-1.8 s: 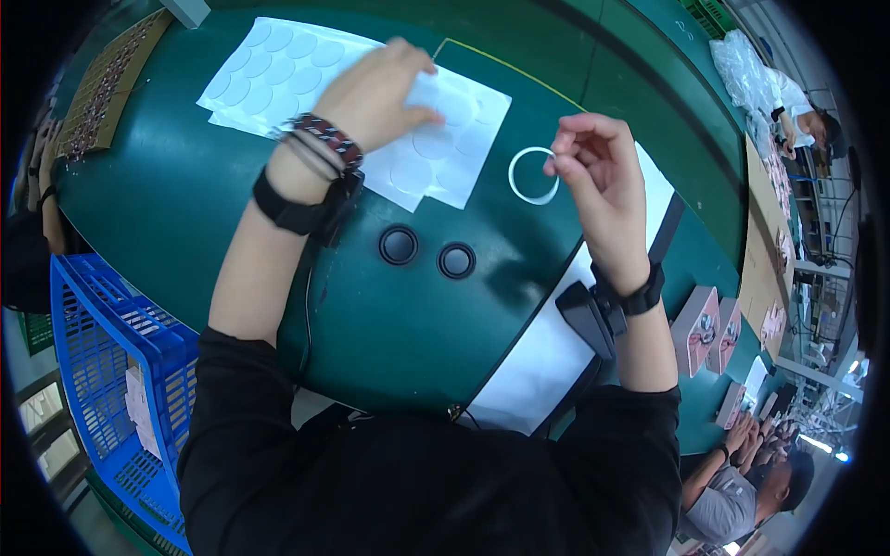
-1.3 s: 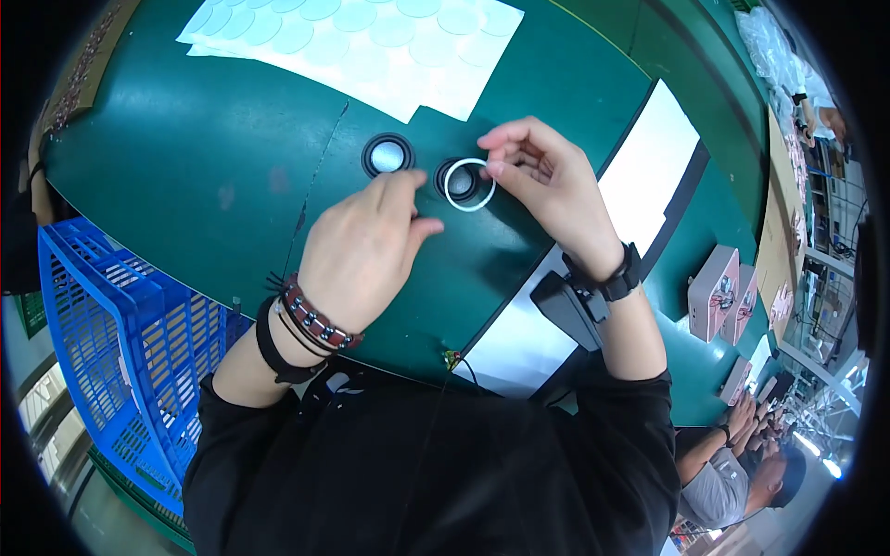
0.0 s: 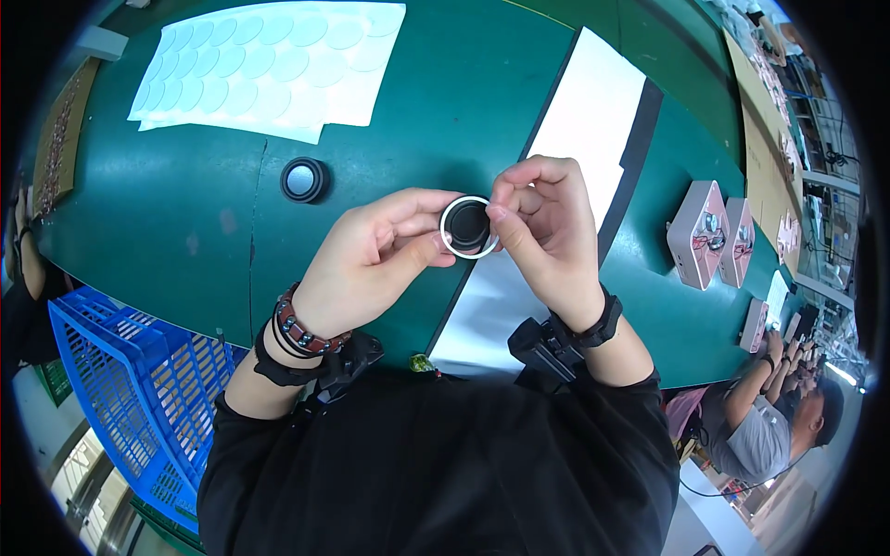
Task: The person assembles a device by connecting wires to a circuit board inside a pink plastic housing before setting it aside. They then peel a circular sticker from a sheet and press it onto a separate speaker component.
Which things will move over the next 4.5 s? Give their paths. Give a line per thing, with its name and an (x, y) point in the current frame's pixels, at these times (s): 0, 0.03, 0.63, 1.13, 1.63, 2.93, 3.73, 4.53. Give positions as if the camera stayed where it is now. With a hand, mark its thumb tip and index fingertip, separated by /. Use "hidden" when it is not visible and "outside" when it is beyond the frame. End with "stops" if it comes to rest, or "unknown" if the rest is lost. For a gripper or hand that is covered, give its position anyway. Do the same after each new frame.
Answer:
white ring sticker: (469, 227) (469, 227) (456, 243) (447, 262) (465, 220) (482, 283) (494, 294) (513, 309)
round black speaker: (467, 225) (467, 225) (460, 243) (449, 263) (469, 221) (489, 285) (500, 298) (518, 311)
left hand: (446, 245)/(465, 202) (445, 244)/(466, 202) (436, 226)/(454, 212) (442, 242)/(434, 240) (441, 211)/(439, 207) (482, 271)/(469, 273) (493, 272)/(475, 279) (523, 286)/(499, 298)
right hand: (488, 214)/(508, 173) (487, 215)/(507, 173) (472, 230)/(483, 181) (466, 244)/(470, 191) (471, 224)/(494, 144) (499, 279)/(514, 235) (513, 294)/(532, 225) (518, 312)/(561, 217)

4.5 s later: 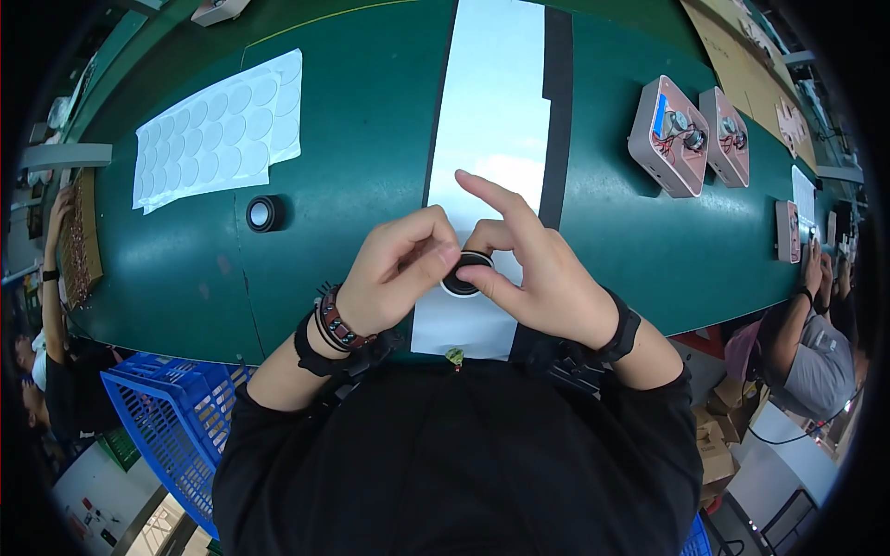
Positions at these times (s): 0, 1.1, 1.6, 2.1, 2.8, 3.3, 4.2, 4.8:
white ring sticker: (467, 274) (433, 262) (242, 240) (218, 244) stops
round black speaker: (467, 274) (433, 262) (242, 240) (218, 244) stops
pink housing with electronics: (220, 10) (220, 10) outside (345, 0) (495, 259) (502, 280) stops
black tape strip: hidden hidden hidden hidden hidden hidden (536, 204) (540, 230)
left hand: (455, 246)/(438, 265) (428, 232)/(407, 251) (223, 227)/(219, 230) (278, 218)/(248, 190) (450, 341)/(470, 276) (461, 175)/(462, 146) (513, 226)/(509, 203) (515, 330)/(503, 293)
right hand: (463, 274)/(462, 167) (428, 261)/(385, 147) outside (393, 60)/(386, 52) (626, 156)/(636, 136) (521, 95)/(525, 84) (538, 238)/(542, 215) (536, 308)/(541, 234)

